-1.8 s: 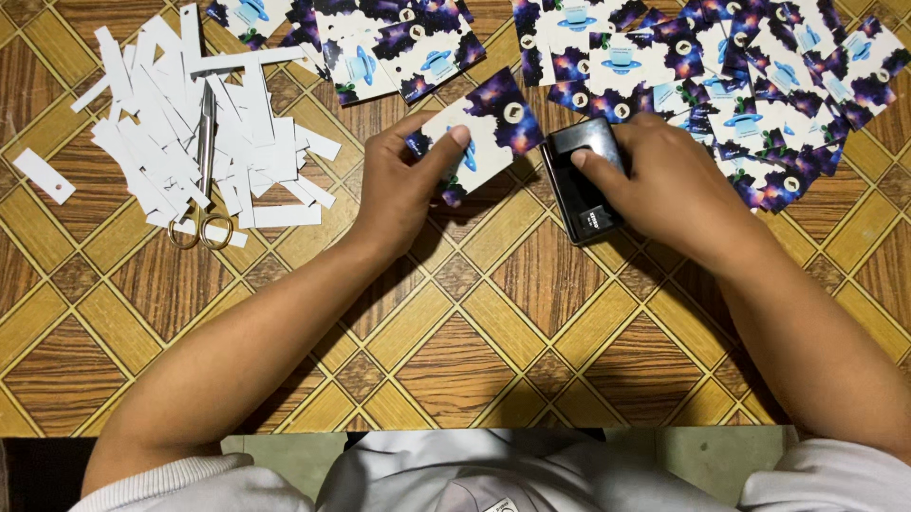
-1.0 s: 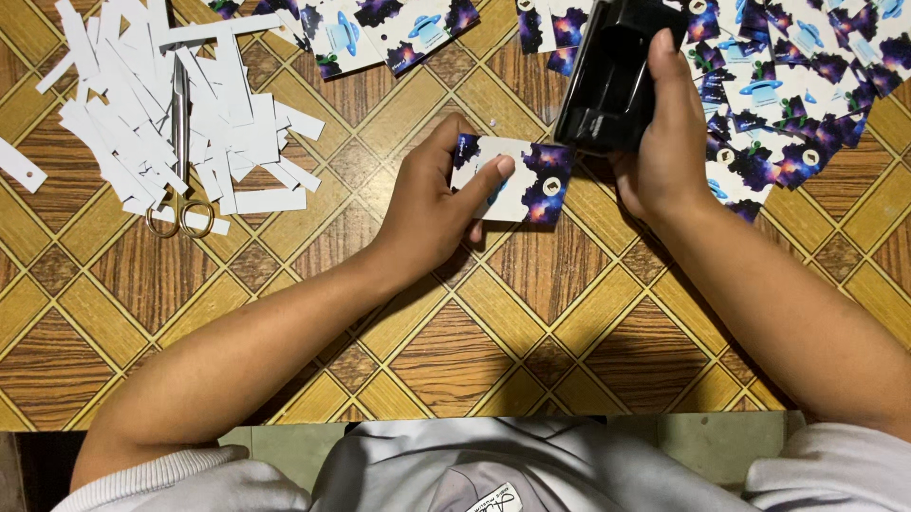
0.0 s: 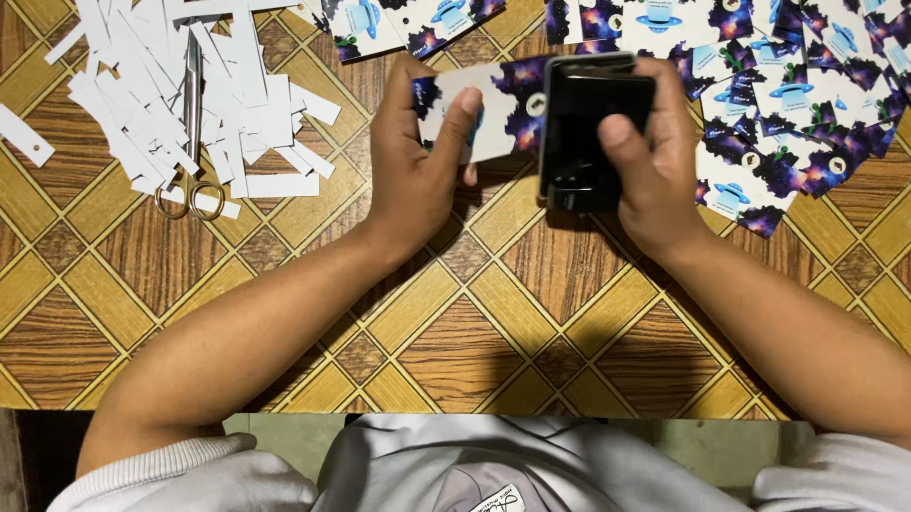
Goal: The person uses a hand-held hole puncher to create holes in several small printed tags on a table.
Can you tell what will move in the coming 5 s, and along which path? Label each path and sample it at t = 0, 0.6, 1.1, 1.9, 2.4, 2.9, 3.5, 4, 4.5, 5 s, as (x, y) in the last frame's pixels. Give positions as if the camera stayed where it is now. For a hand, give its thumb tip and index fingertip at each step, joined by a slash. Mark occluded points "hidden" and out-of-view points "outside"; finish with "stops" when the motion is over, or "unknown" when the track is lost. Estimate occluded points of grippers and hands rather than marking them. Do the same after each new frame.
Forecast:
black hole puncher: (591, 135) (648, 79) (615, 88) (653, 100) (646, 96) (628, 92) (623, 93) (622, 94) (680, 72) (573, 156)
galaxy-print tag: (481, 111) (521, 154) (521, 148) (528, 157) (530, 156) (530, 151) (529, 152) (531, 154) (513, 121) (478, 93)
left hand: (471, 95)/(444, 107) (526, 132)/(489, 138) (526, 122)/(491, 131) (526, 147)/(501, 141) (528, 143)/(500, 140) (532, 134)/(496, 134) (531, 133)/(496, 132) (533, 135)/(497, 136) (504, 106)/(476, 114) (462, 83)/(432, 100)
right hand: (610, 123)/(610, 86) (706, 46)/(683, 15) (653, 39)/(628, 12) (681, 90)/(695, 37) (680, 71)/(699, 1) (667, 45)/(665, 12) (659, 41)/(659, 14) (662, 45)/outside (761, 20)/outside (580, 148)/(590, 109)

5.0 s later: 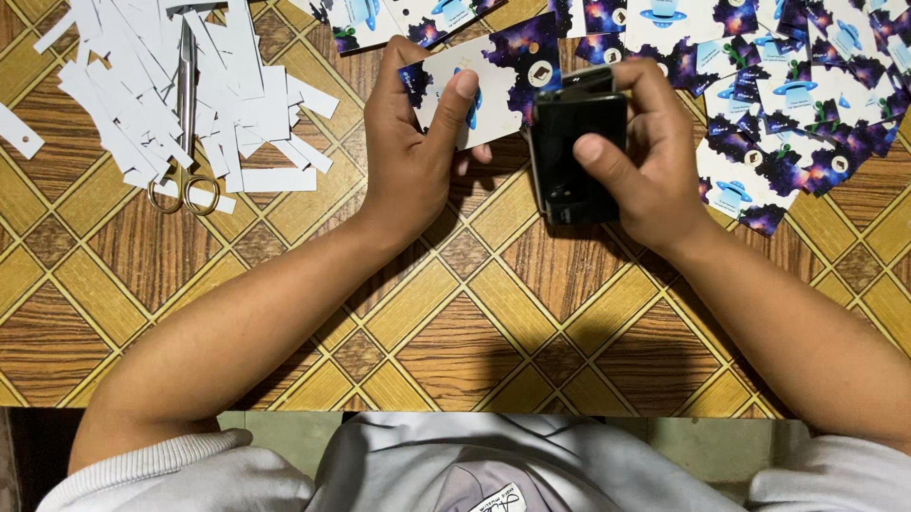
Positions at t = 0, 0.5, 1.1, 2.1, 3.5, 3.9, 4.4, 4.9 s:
black hole puncher: (578, 151) (569, 155) (570, 157) (566, 162) (566, 166) (569, 166) stops
galaxy-print tag: (483, 85) (485, 88) (485, 88) (483, 98) (481, 98) (483, 97) (483, 96) (484, 112)
left hand: (466, 75)/(435, 92) (471, 81)/(437, 86) (479, 70)/(448, 84) (469, 90)/(439, 104) (469, 89)/(436, 102) (477, 85)/(444, 100) (473, 85)/(440, 100) (467, 107)/(437, 117)
right hand: (586, 143)/(595, 103) (567, 159)/(583, 105) (578, 126)/(568, 103) (567, 163)/(574, 114) (566, 164)/(571, 117) (574, 145)/(572, 118) (569, 153)/(572, 117) (576, 180)/(594, 128)

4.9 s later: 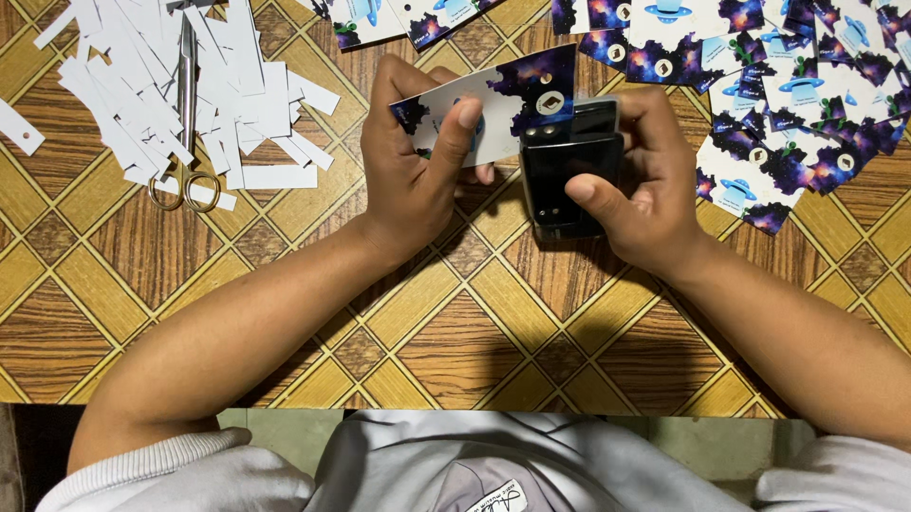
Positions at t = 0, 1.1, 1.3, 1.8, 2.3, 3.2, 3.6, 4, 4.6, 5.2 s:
black hole puncher: (572, 171) (575, 169) (624, 128) (588, 190) (593, 197) (593, 197) (593, 197) (593, 197) (593, 197) (597, 156)
galaxy-print tag: (485, 110) (490, 100) (473, 75) (470, 74) (510, 99) (497, 39) (484, 31) (487, 21) stops
galaxy-print tag: (668, 27) (668, 27) (668, 27) (668, 27) (668, 27) (668, 27) (668, 27) (653, 14) (532, 142) (479, 63)
left hand: (469, 104)/(438, 114) (473, 96)/(444, 102) (454, 74)/(424, 83) (450, 77)/(421, 72) (494, 111)/(478, 105) (439, 108)/outside (520, 155)/(507, 24) (470, 91)/(479, 0) (499, 109)/(501, 104) (489, 102)/(461, 106)
right hand: (578, 178)/(597, 126) (580, 169)/(589, 116) (635, 114)/(649, 78) (570, 161)/(602, 172) (594, 106)/(596, 75) (653, 34)/(660, 19) (616, 74)/outside (637, 70)/(671, 31) (575, 161)/(571, 161) (591, 139)/(599, 137)

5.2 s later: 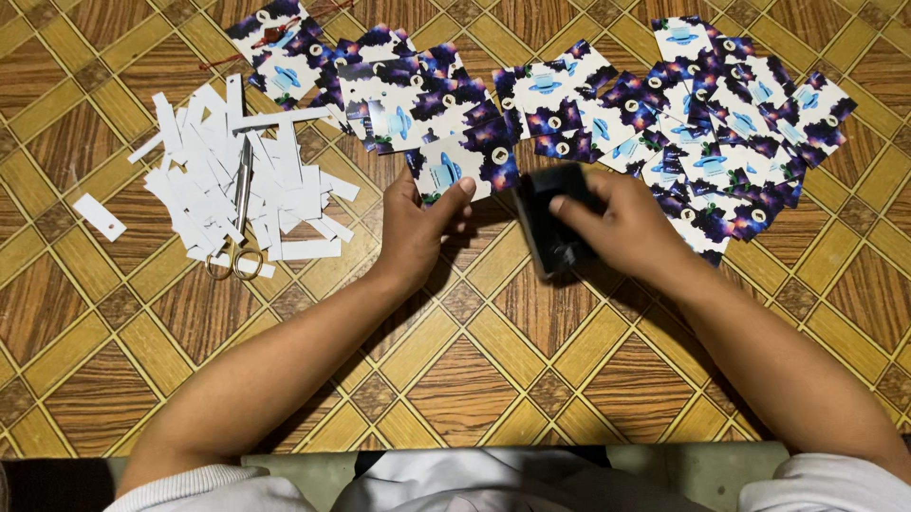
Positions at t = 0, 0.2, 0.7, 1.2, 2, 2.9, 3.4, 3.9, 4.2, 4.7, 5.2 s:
black hole puncher: (558, 220) (594, 177) (600, 153) (619, 138) (605, 137) (576, 155) (574, 157) (572, 156) (574, 155) (591, 164) (591, 165)
galaxy-print tag: (460, 165) (477, 195) (498, 194) (515, 205) (507, 196) (515, 199) stops
left hand: (472, 187)/(452, 191) (462, 170)/(461, 193) (501, 212)/(486, 214) (507, 236)/(496, 156) (492, 216)/(486, 156) (506, 222)/(500, 161) (505, 223)/(500, 164) (506, 224)/(498, 164) (503, 223)/(497, 163) (504, 230)/(504, 192) (503, 229)/(502, 191)
right hand: (551, 209)/(559, 207) (601, 171)/(593, 148) (603, 149)/(603, 131) (652, 124)/(599, 141) (614, 145)/(617, 120) (583, 157)/(577, 146) (582, 160)/(576, 148) (581, 158)/(571, 146) (584, 161)/(575, 146) (597, 188)/(608, 135) (594, 190)/(611, 138)

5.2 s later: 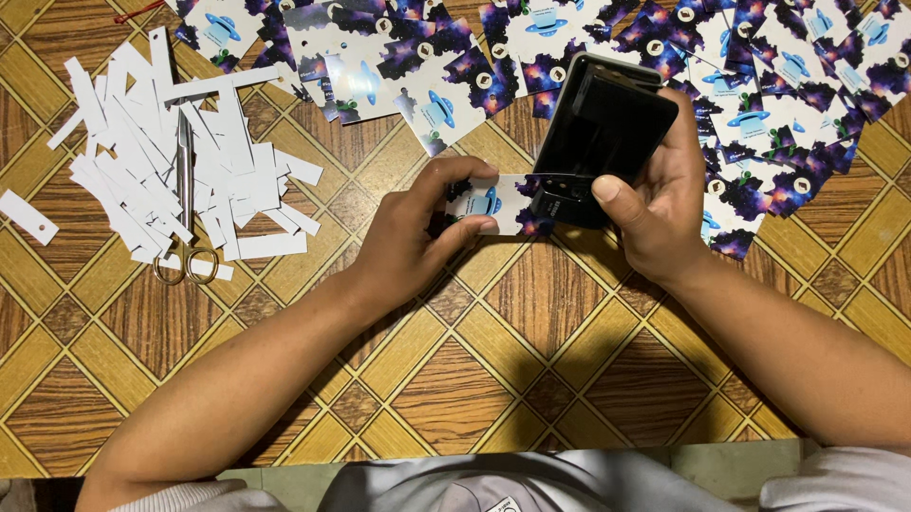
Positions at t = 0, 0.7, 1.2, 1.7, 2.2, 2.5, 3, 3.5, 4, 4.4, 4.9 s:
black hole puncher: (599, 142) (600, 141) (596, 136) (594, 135) (594, 135) (594, 135) (592, 130) (621, 121) (560, 182) (564, 183) (569, 187)
galaxy-print tag: (498, 205) (498, 204) (498, 202) (496, 201) (496, 201) (496, 200) (496, 200) (471, 161) (447, 142) stops
left hand: (490, 222)/(486, 176) (490, 219)/(486, 176) (488, 218)/(485, 175) (486, 214)/(483, 170) (486, 215)/(482, 171) (486, 214)/(483, 170) (487, 215)/(484, 169) (462, 181)/(435, 128) (439, 167)/(402, 123) (441, 169)/(401, 126) (443, 182)/(401, 135)
right hand: (602, 177)/(626, 104) (603, 174)/(622, 98) (598, 168)/(617, 102) (597, 167)/(614, 103) (599, 166)/(616, 104) (598, 165)/(617, 98) (594, 165)/(614, 104) (633, 147)/(639, 68) (572, 202)/(571, 127) (583, 203)/(576, 125) (581, 197)/(569, 135)

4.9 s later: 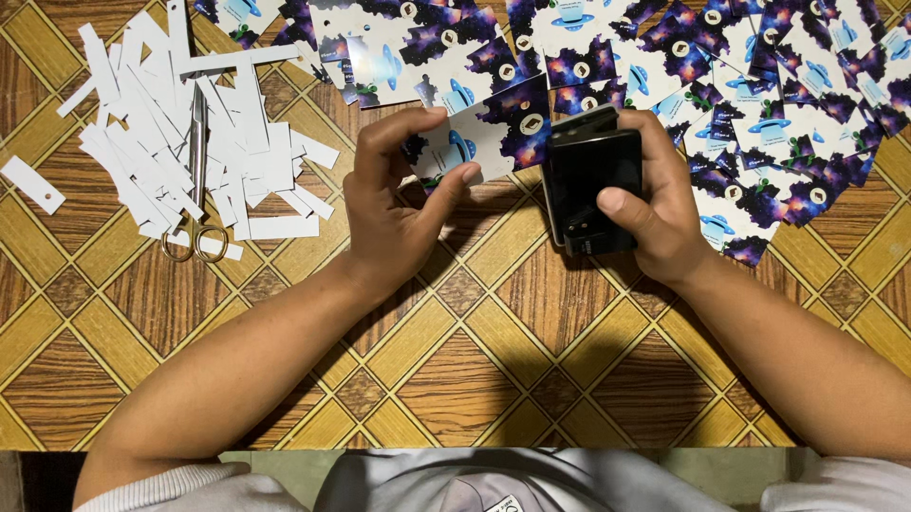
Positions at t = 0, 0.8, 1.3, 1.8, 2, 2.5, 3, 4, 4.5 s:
black hole puncher: (594, 182) (604, 191) (594, 188) (570, 199) (572, 203) (570, 196) stops
galaxy-print tag: (478, 135) (473, 139) (486, 167) (495, 153) (494, 147) (485, 137) stops
left hand: (468, 170)/(430, 119) (457, 177)/(402, 134) (472, 199)/(430, 176) (479, 191)/(430, 141) (484, 185)/(441, 135) (484, 169)/(451, 117) stops
right hand: (607, 192)/(595, 130) (605, 230)/(638, 141) (582, 236)/(640, 150) (579, 241)/(596, 154) (589, 221)/(581, 156) (582, 188)/(562, 149) (583, 190)/(567, 141) stops

